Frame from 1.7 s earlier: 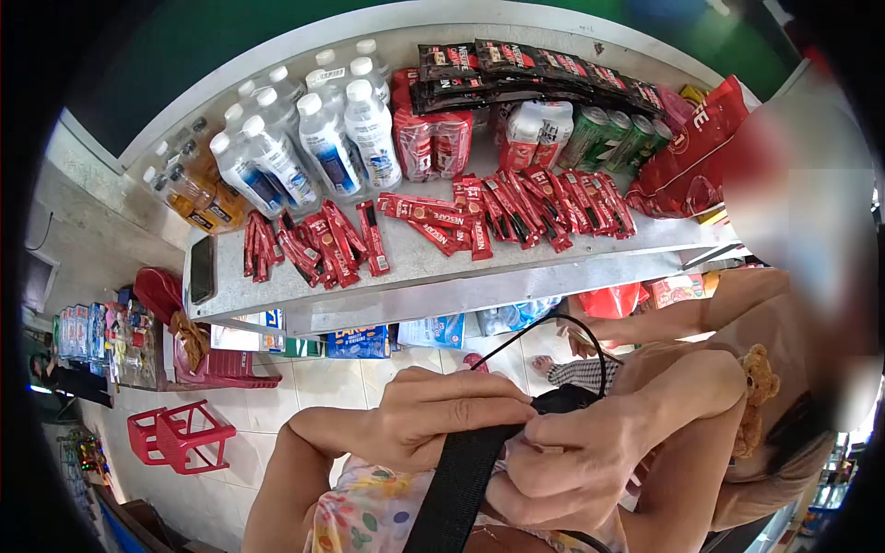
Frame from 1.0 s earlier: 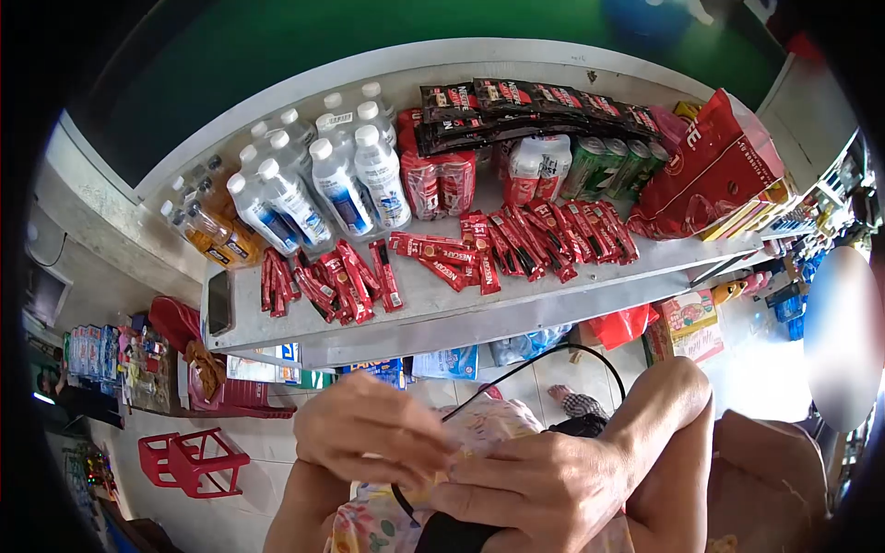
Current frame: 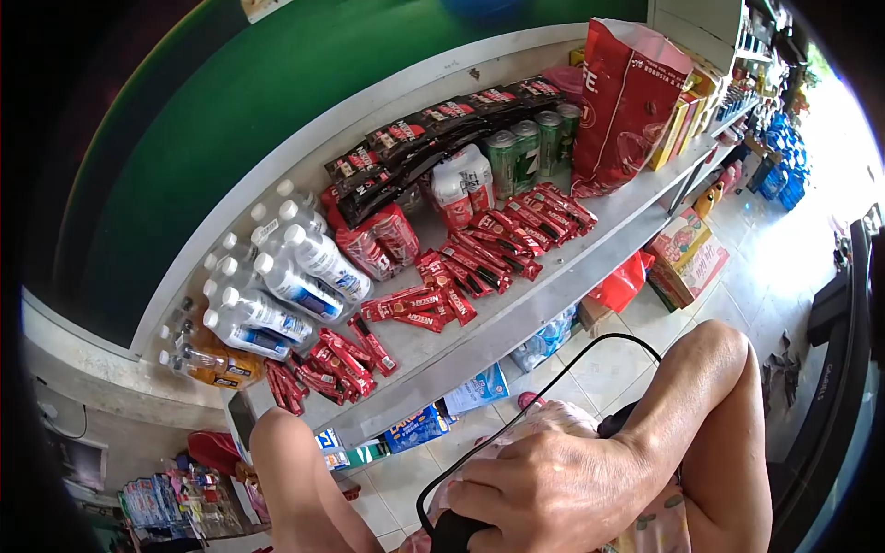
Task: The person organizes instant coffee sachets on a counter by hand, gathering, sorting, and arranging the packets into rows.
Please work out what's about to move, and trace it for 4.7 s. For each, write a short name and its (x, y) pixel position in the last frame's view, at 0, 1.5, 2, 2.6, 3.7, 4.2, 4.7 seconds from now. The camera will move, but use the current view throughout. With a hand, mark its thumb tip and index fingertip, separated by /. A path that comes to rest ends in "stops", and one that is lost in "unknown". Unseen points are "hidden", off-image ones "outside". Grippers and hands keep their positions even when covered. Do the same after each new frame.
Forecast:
bunch of red coffee sachets: (336, 368) (336, 368) (336, 368) (336, 368) (336, 368) (336, 368) (318, 367)
left hand: outside outside outside (535, 511)/(521, 523) (450, 434)/(452, 412) (285, 375)/(257, 385) (302, 380)/(301, 372)
right hand: (522, 543)/(532, 523) (613, 469)/(633, 447) (652, 513)/(642, 502) (615, 445)/(589, 432) (379, 340)/(376, 329) (313, 388)/(314, 349) (326, 377)/(319, 338)

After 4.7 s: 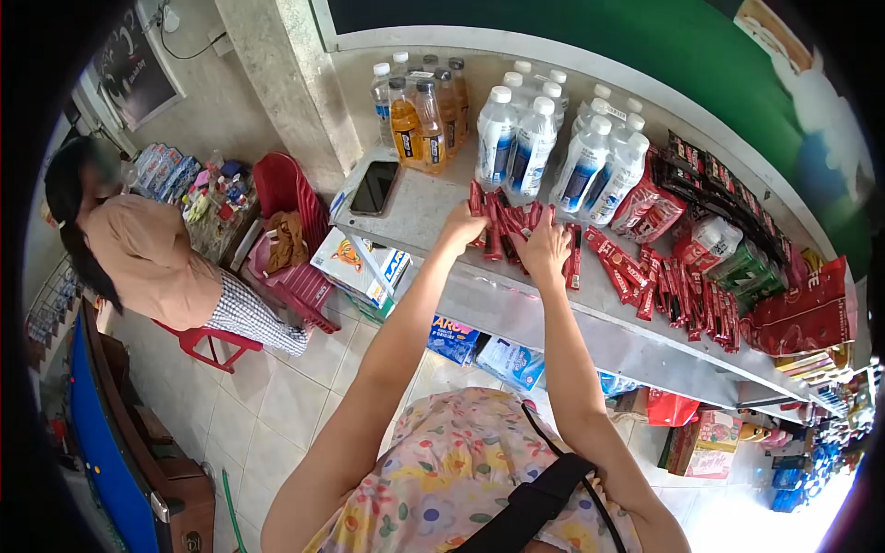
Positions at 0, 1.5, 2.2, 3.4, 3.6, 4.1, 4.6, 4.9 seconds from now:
bunch of red coffee sachets: (506, 224) (499, 234) (544, 242) (534, 230) (554, 230) (569, 231) (532, 229) (545, 205)
small bunch of red coffee sachets: hidden hidden hidden (502, 222) (479, 205) (462, 196) (460, 219) (460, 219)
left hand: (489, 217)/(491, 211) (476, 209)/(492, 211) (430, 195)/(423, 176) (511, 222)/(507, 216) (492, 211)/(475, 198) (450, 196)/(450, 176) (518, 213)/(518, 206) (525, 199)/(521, 184)
right hand: (519, 238)/(550, 209) (485, 238)/(493, 221) (542, 228)/(536, 223) (525, 237)/(529, 222) (542, 232)/(547, 220) (559, 231)/(562, 222) (523, 235)/(531, 219) (534, 213)/(555, 197)

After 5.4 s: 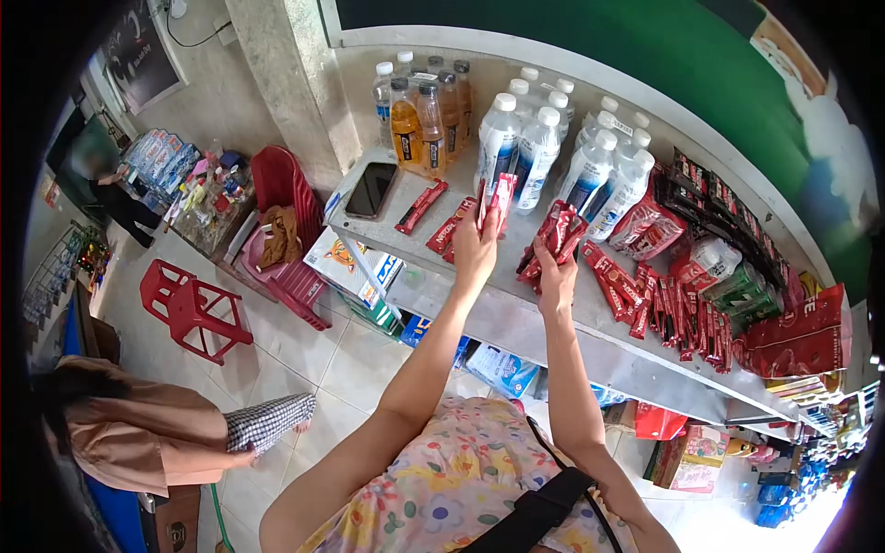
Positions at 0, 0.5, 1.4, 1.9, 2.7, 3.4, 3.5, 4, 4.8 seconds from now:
bunch of red coffee sachets: (556, 238) (541, 256) (548, 265) (538, 260) (539, 263) (509, 259) (519, 258) (518, 229) hidden
small bunch of red coffee sachets: (494, 202) (440, 193) (437, 193) (422, 209) stops
left hand: (495, 210)/(487, 204) (447, 198)/(434, 183) (431, 201)/(424, 200) (505, 236)/(500, 238) (432, 182)/(421, 176) (486, 244)/(488, 241) (462, 235)/(460, 228) (433, 189)/(428, 187) (551, 244)/(555, 254)
right hand: (540, 242)/(543, 240) (530, 250)/(530, 244) (538, 252)/(538, 251) (529, 249)/(526, 242) (537, 245)/(531, 248) (506, 255)/(505, 254) (508, 248)/(507, 254) (498, 222)/(499, 225) (564, 277)/(583, 260)

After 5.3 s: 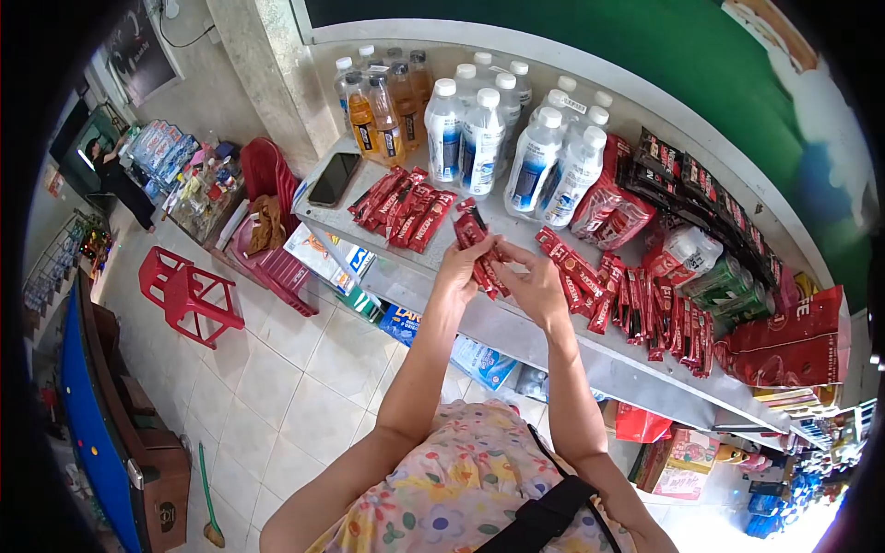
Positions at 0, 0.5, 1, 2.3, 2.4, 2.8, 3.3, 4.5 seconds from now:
bunch of red coffee sachets: (480, 252) (388, 241) (371, 221) (402, 239) (407, 242) (422, 242) (439, 243) (501, 265)
small bunch of red Nescafe sachets: (570, 267) (560, 257) (584, 243) (464, 227) (465, 230) (484, 242) (476, 232) hidden
left hand: (490, 236)/(488, 233) (394, 221)/(385, 212) (377, 216)/(361, 208) (406, 223)/(400, 209) (410, 226)/(404, 211) (430, 230)/(424, 213) (447, 234)/(434, 215) (515, 249)/(508, 240)
right hand: (499, 268)/(501, 250) (552, 276)/(577, 246) (581, 253)/(590, 239) (455, 232)/(455, 221) (459, 232)/(460, 219) (495, 229)/(496, 219) (488, 235)/(511, 222) (552, 285)/(549, 283)

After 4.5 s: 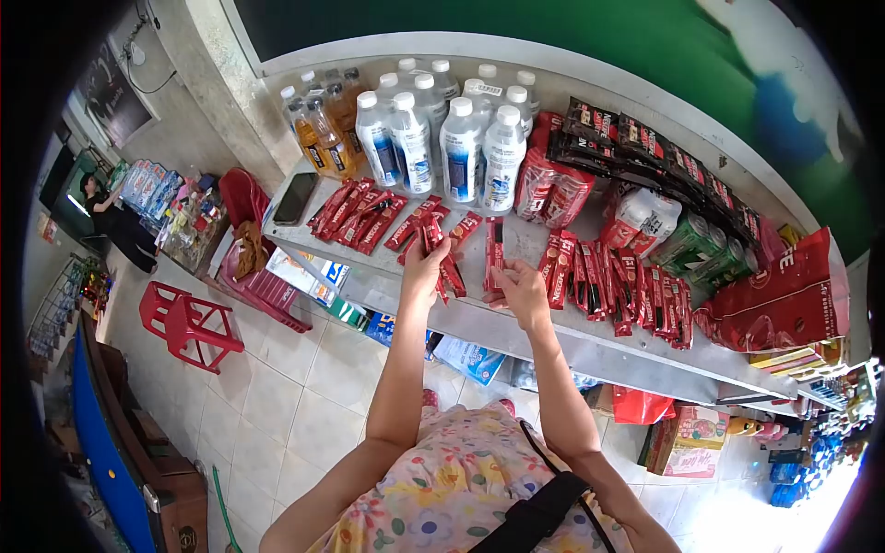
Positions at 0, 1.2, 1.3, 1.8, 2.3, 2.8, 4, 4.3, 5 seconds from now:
bunch of red coffee sachets: (438, 256) (549, 260) (543, 256) (385, 285) (346, 272) (386, 266) (452, 256) (407, 182) (479, 222)
left hand: (448, 238)/(444, 231) (559, 267)/(560, 251) (548, 262)/(547, 245) (391, 278)/(378, 265) (355, 269)/(343, 254) (393, 246)/(392, 235) (459, 243)/(460, 231) (402, 167)/(397, 160) (484, 208)/(478, 205)
right hand: (491, 269)/(491, 267) (574, 276)/(580, 269) (575, 277)/(578, 272) (507, 262)/(508, 261) (460, 233)/(464, 233) (426, 257)/(436, 263) (541, 260)/(545, 251) (617, 267)/(615, 258) (581, 291)/(594, 267)

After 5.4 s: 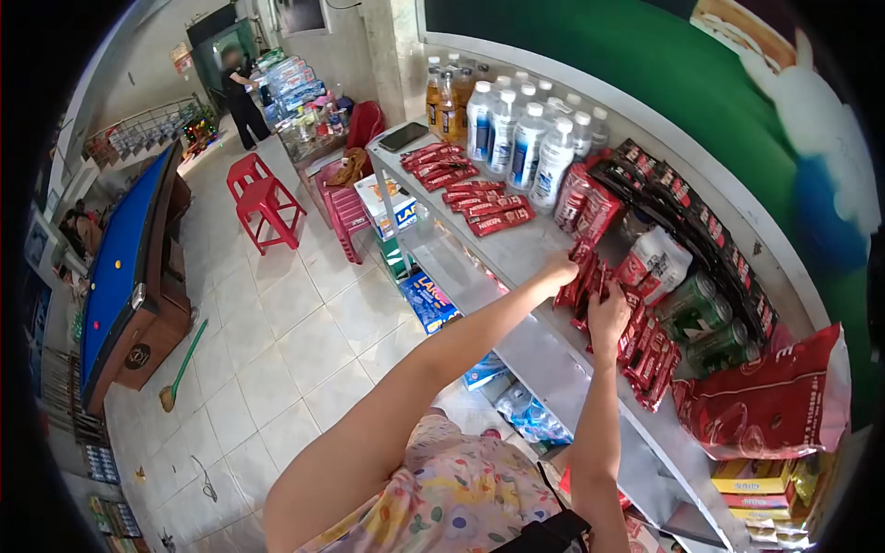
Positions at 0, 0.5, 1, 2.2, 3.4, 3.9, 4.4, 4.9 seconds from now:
bunch of red coffee sachets: (574, 274) (579, 273) (465, 242) (463, 206) (490, 251) (594, 294) (600, 281) (534, 240)
left hand: (587, 265)/(589, 263) (587, 269)/(589, 259) (464, 225)/(472, 226) (470, 194)/(474, 191) (503, 243)/(518, 241) (612, 289)/(611, 287) (616, 278)/(614, 272) (546, 226)/(542, 219)
right hand: (597, 294)/(607, 283) (604, 292)/(616, 284) (576, 258)/(584, 250) (515, 238)/(518, 244) (597, 302)/(625, 300) (610, 313)/(633, 312) (611, 296)/(623, 294) (560, 274)/(574, 262)

